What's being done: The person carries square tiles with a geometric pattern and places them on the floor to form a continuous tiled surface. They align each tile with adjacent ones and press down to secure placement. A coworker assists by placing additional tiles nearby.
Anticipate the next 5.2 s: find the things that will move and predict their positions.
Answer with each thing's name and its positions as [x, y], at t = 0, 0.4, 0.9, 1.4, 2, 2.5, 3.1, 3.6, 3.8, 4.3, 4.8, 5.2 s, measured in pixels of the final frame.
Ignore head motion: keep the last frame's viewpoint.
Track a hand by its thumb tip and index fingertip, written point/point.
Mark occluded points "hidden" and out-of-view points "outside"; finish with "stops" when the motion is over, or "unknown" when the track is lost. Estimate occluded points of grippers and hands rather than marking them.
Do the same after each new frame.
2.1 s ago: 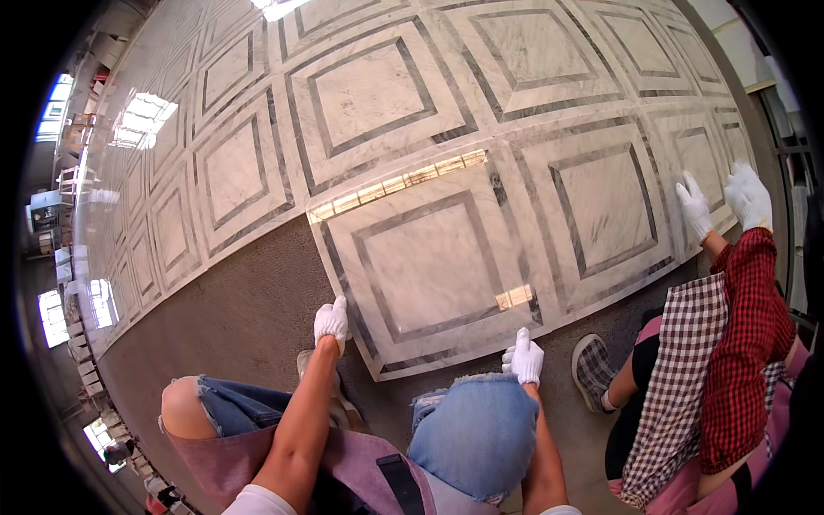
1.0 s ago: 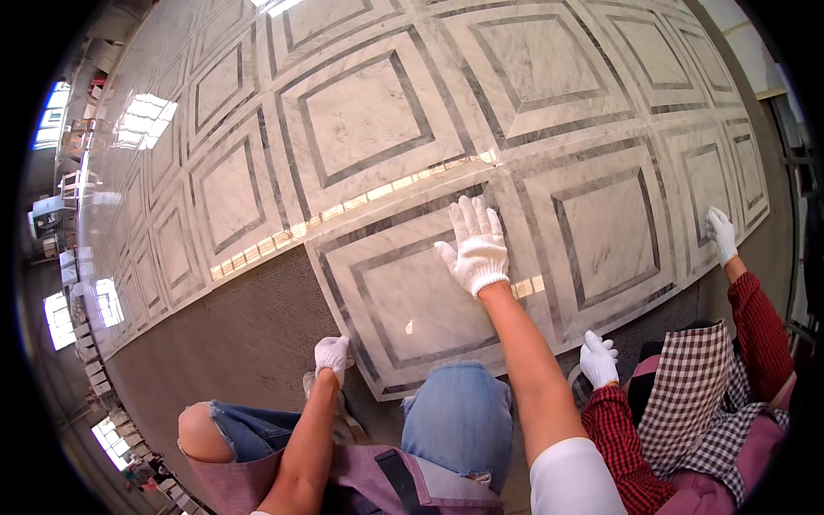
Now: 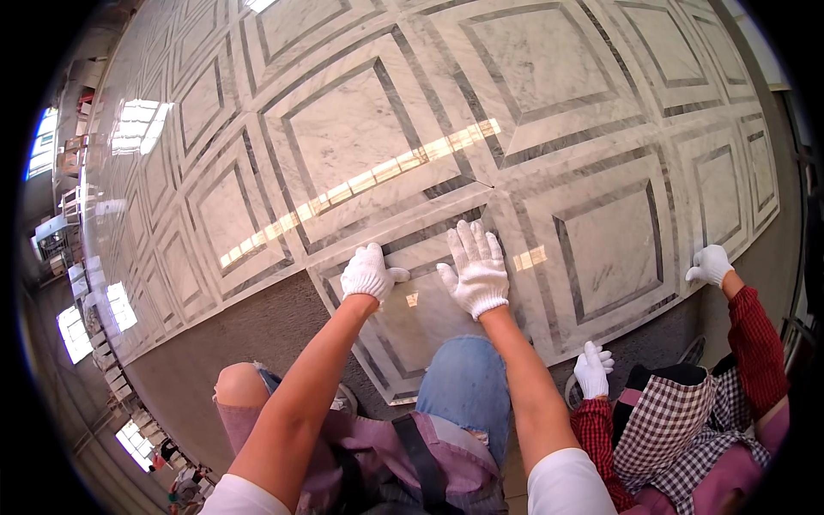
marble tile with grey square pattern: [422, 296] [418, 302] [417, 310] [409, 306] [402, 347] stops
left hand: [406, 274]/[377, 257] [404, 276]/[375, 257] [406, 281]/[379, 266] [404, 278]/[377, 262] [374, 288]/[363, 274] [256, 499]/[254, 490] outside outside outside outside unknown

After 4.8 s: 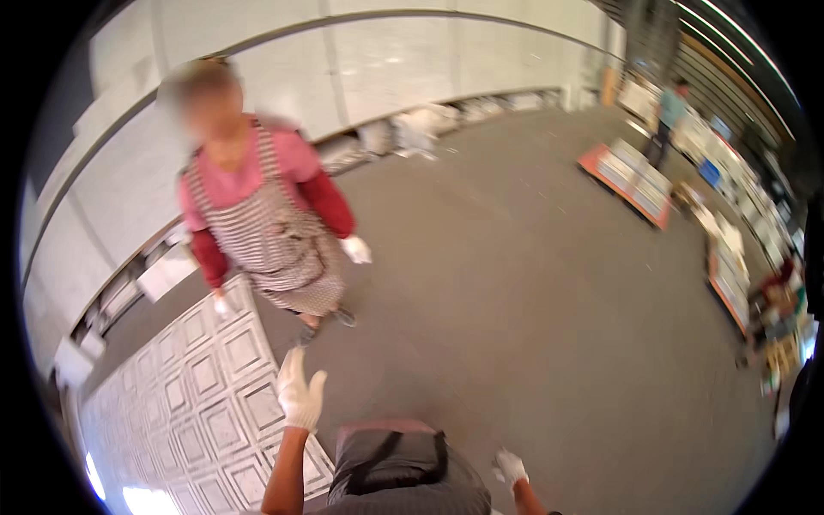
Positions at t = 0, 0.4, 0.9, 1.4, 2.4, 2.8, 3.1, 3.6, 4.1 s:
left hand: [322, 379]/[301, 356] [238, 241]/[218, 210] [352, 412]/[356, 410] [324, 429]/[325, 424] [412, 320]/[413, 316] [468, 287]/[468, 282] [514, 294]/[511, 292] [430, 275]/[425, 276] [484, 195]/[480, 198]
right hand: [498, 449]/[494, 451] [464, 469]/[469, 459] [446, 435]/[452, 437] [448, 407]/[454, 407] [489, 386]/[485, 388] [470, 412]/[471, 414] [554, 379]/[548, 381] [535, 354]/[530, 356] [538, 282]/[533, 286]

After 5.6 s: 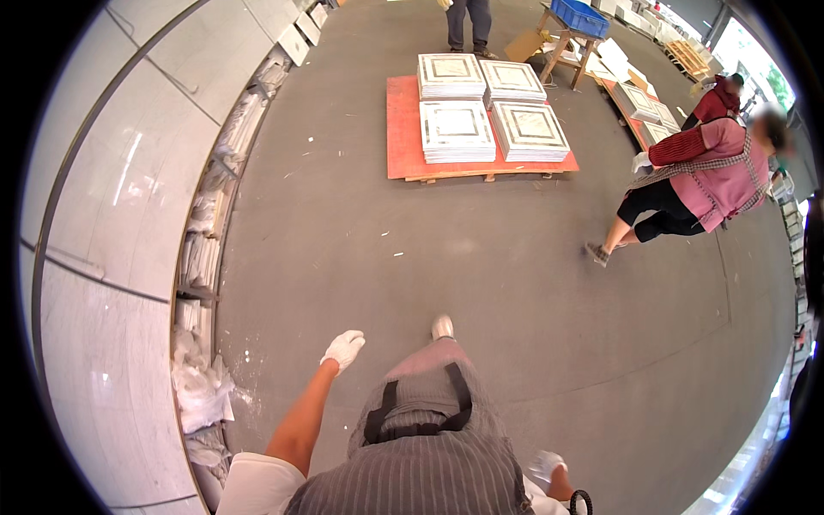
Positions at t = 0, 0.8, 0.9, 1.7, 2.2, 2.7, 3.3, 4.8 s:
marble tile with grey square pattern: [529, 125] [529, 125] [529, 125] [529, 125] [529, 125] [529, 125] [540, 130] [562, 93]
left hand: [361, 342]/[360, 339] [306, 217]/[304, 221] [299, 190]/[296, 196] [467, 115]/[465, 120] [520, 112]/[516, 119] [529, 132]/[519, 135] [524, 136]/[522, 139] [555, 71]/[550, 75]
right hand: [536, 452]/[530, 453] [398, 132]/[397, 136] [428, 178]/[431, 187] [561, 167]/[557, 175] [564, 119]/[563, 131] [576, 134]/[584, 138] [574, 137]/[581, 141] [593, 80]/[589, 89]

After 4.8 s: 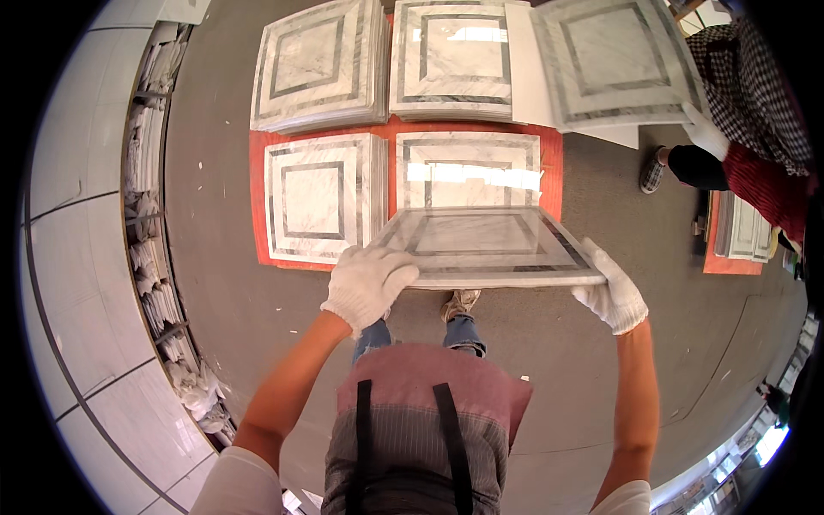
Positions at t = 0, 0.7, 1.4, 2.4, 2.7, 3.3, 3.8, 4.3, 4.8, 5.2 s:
marble tile with grey square pattern: [479, 245] [489, 200] [485, 195] [443, 206] [440, 210] [454, 207] [480, 256] [480, 268] [475, 271] [437, 334]
thin white separator sheet: hidden [472, 249] [639, 305] [562, 9] outside [603, 46] stops
left hand: [413, 275]/[410, 258] [408, 215]/[405, 194] [399, 209]/[404, 192] [373, 234]/[369, 230] [372, 239]/[368, 234] [385, 240]/[373, 236] [406, 302]/[415, 282] [385, 257]/[394, 263] [400, 260]/[411, 263] [351, 303]/[363, 285]
right hand: [598, 248]/[582, 242] [583, 270]/[586, 259] [638, 433]/[637, 417] [657, 115]/[644, 105] [631, 83]/[618, 76] [554, 112]/[547, 128] [596, 242]/[587, 239] [589, 262]/[577, 254] [557, 257]/[546, 260] [534, 383]/[534, 370]

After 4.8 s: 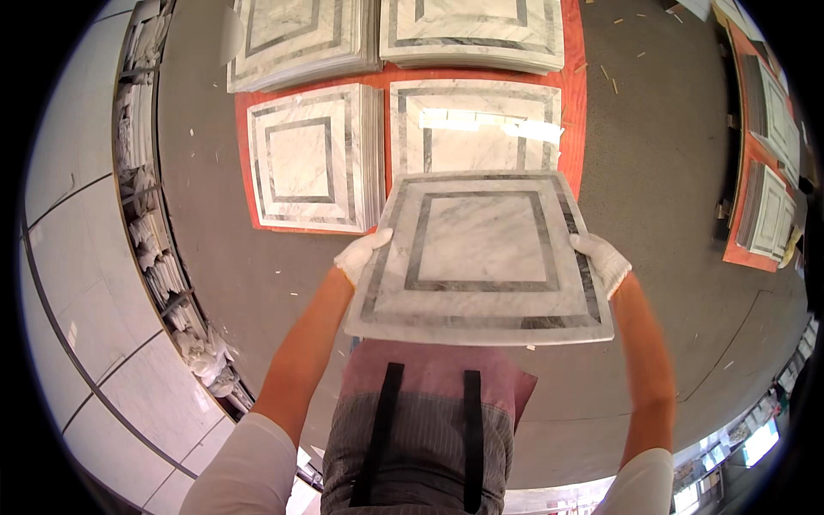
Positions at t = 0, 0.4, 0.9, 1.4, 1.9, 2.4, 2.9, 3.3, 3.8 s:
marble tile with grey square pattern: [480, 247] [430, 336] [404, 505] outside outside outside outside outside outside
left hand: [394, 237]/[408, 238] [327, 302]/[343, 278] [322, 496]/[355, 464] outside outside outside outside outside outside
right hand: [576, 242]/[562, 241] [535, 389]/[538, 371] outside outside outside outside outside outside outside

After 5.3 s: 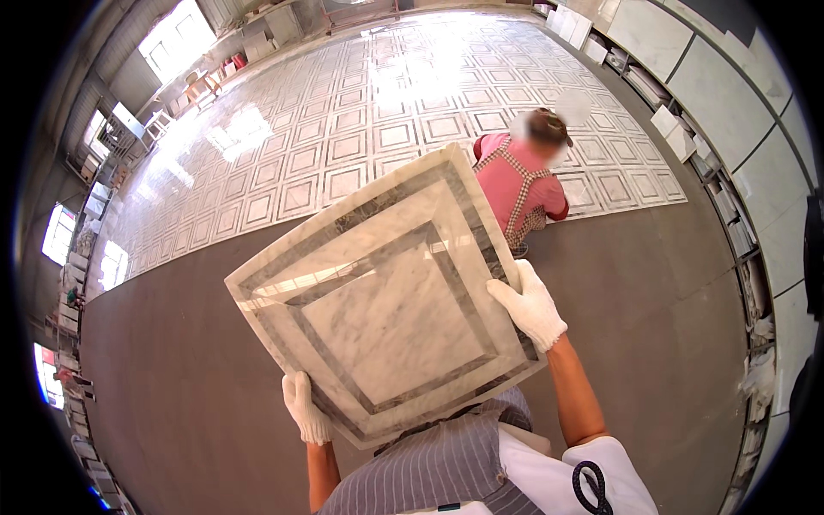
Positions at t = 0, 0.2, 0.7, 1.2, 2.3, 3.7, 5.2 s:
marble tile with grey square pattern: [390, 315] [369, 259] [357, 161] [353, 114] [355, 141] [436, 150] [447, 143]
left hand: [300, 374]/[307, 374] [286, 327]/[294, 329] [280, 223]/[288, 228] [288, 138]/[291, 144] [304, 145]/[305, 153] [382, 138]/[383, 145] [397, 125]/[396, 132]
right hand: [492, 284]/[502, 275] [458, 222]/[467, 219] [420, 124]/[430, 131] [413, 100]/[424, 109] [415, 125]/[423, 136] [485, 149]/[488, 163] [493, 151]/[494, 165]

